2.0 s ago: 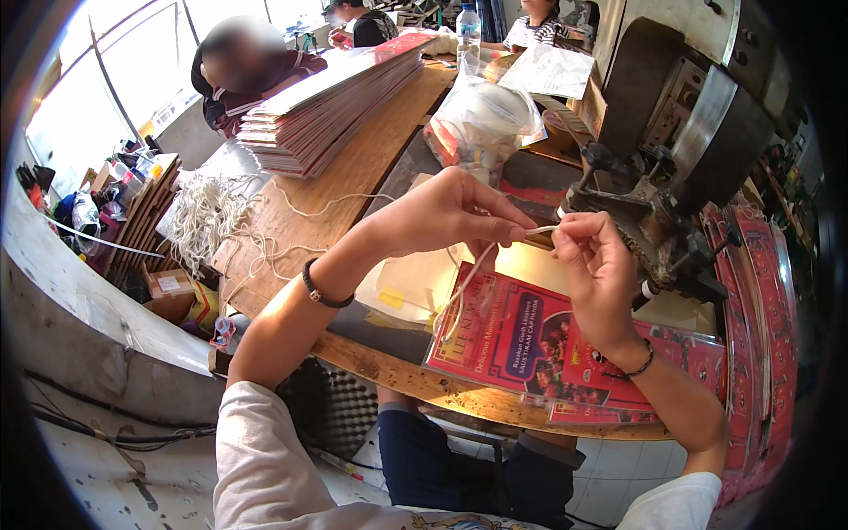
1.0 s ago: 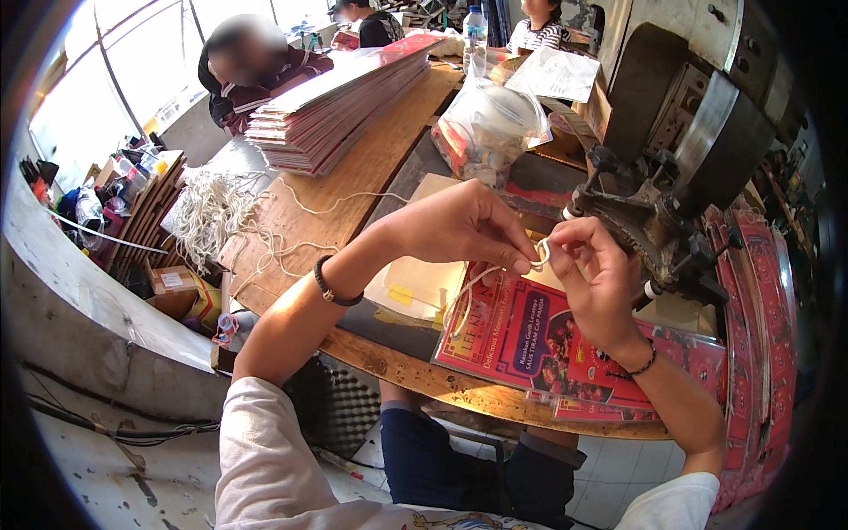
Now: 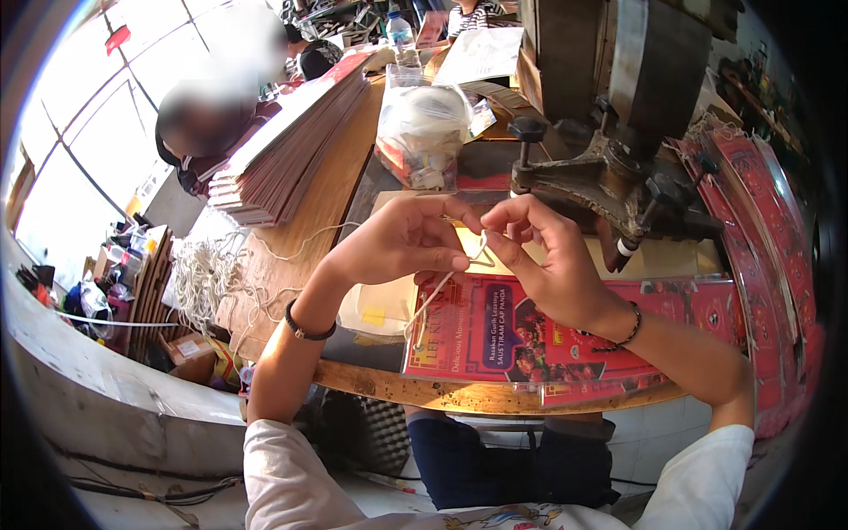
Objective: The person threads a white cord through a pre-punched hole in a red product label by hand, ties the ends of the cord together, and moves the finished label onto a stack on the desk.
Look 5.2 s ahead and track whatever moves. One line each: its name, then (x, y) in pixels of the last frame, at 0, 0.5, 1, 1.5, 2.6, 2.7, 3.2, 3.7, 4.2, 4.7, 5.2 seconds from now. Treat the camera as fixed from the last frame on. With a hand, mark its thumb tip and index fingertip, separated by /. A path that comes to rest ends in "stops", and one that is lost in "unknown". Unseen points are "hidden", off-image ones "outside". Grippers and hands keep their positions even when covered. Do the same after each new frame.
white cord: (453, 272) (457, 267) (449, 262) (450, 249) (459, 231) (459, 226) (465, 234) (467, 231) (456, 222) (449, 216) (442, 214)
left hand: (465, 259)/(476, 239) (471, 238)/(486, 244) (464, 243)/(471, 257) (469, 229)/(484, 242) (472, 228)/(475, 241) (468, 225)/(472, 235) (462, 240)/(465, 249) (465, 236)/(467, 247) (464, 233)/(473, 233) (471, 221)/(480, 215) (475, 227)/(474, 226)
right hand: (491, 239)/(492, 223) (494, 240)/(487, 230) (504, 219)/(504, 211) (501, 227)/(499, 217) (487, 232)/(485, 226) (488, 229)/(488, 225) (500, 217)/(497, 217) (488, 238)/(478, 222) stops

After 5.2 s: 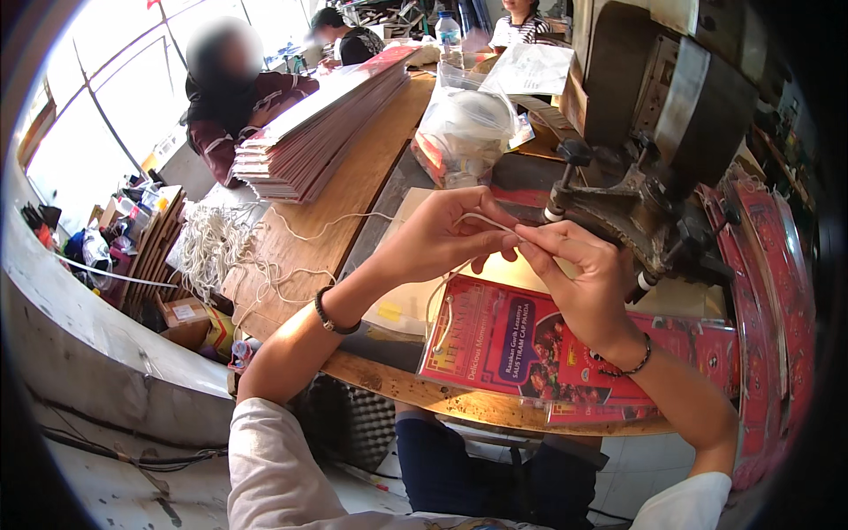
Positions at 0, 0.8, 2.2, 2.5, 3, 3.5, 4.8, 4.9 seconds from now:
white cord: (480, 220) (476, 236) (479, 259) (478, 254) (482, 244) (486, 256) (474, 264) (476, 263)
left hand: (509, 238)/(508, 236) (509, 251)/(502, 245) (504, 256)/(509, 252) (503, 249)/(516, 242) (501, 255)/(510, 250) (504, 254)/(511, 252) (504, 262)/(505, 258) (506, 261)/(506, 258)
right hand: (526, 252)/(519, 229) (526, 250)/(521, 232) (533, 261)/(531, 247) (535, 256)/(537, 243) (536, 258)/(536, 246) (535, 266)/(535, 252) (533, 273)/(532, 262) (532, 272)/(530, 260)

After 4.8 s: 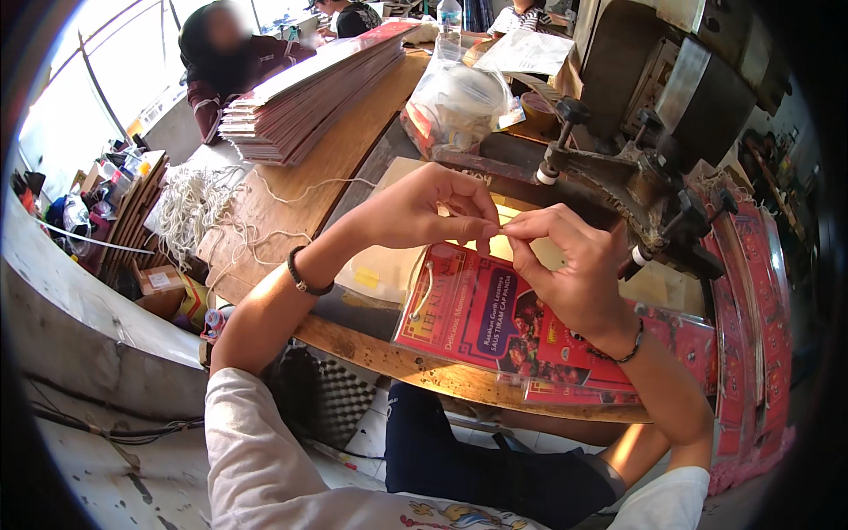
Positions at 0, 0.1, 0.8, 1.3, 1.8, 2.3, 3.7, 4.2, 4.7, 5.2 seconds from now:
white cord: (457, 232) (459, 231) (455, 237) (468, 230) (474, 251) (491, 260) (468, 242) (477, 250) (483, 251) (482, 258)
left hand: (487, 232)/(489, 229) (489, 231)/(489, 229) (480, 231)/(480, 231) (480, 223)/(481, 235) (470, 272)/(471, 264) (481, 277)/(479, 261) (469, 246)/(463, 243) (472, 257)/(474, 246) stops
right hand: (517, 245)/(516, 233) (516, 244)/(515, 231) (504, 245)/(506, 231) (508, 236)/(514, 226) (510, 228)/(517, 216) (512, 223)/(511, 217) (490, 261)/(479, 244) (494, 256)/(486, 240) (490, 255)/(495, 248) (484, 270)/(495, 262)

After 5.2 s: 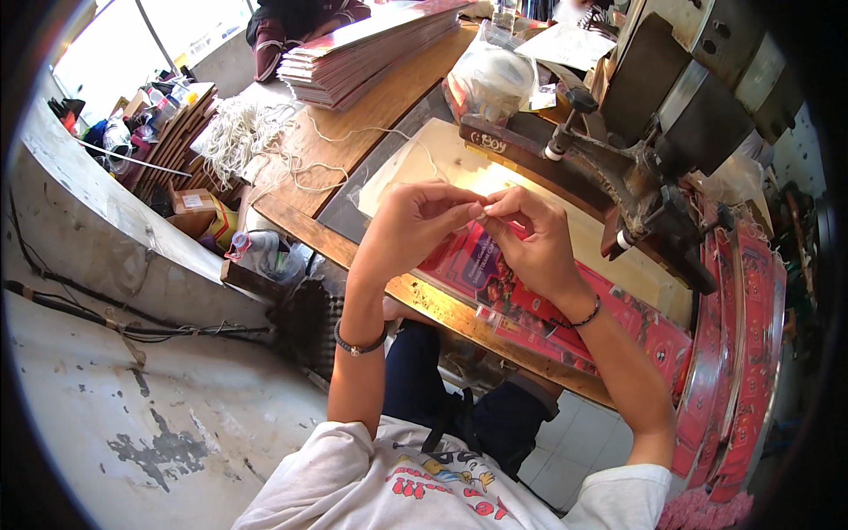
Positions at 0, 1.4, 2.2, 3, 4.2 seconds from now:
white cord: (482, 208) (462, 206) (468, 211) (453, 225) (418, 207)
red product label: (533, 291) (533, 291) (533, 291) (533, 291) (557, 278)
left hand: (474, 207)/(476, 198) (450, 199)/(443, 193) (452, 204)/(447, 187) (454, 197)/(447, 193) (429, 218)/(417, 194)
right hand: (483, 218)/(493, 214) (475, 215)/(475, 203) (469, 225)/(473, 220) (465, 229)/(471, 227) (599, 338)/(620, 266)

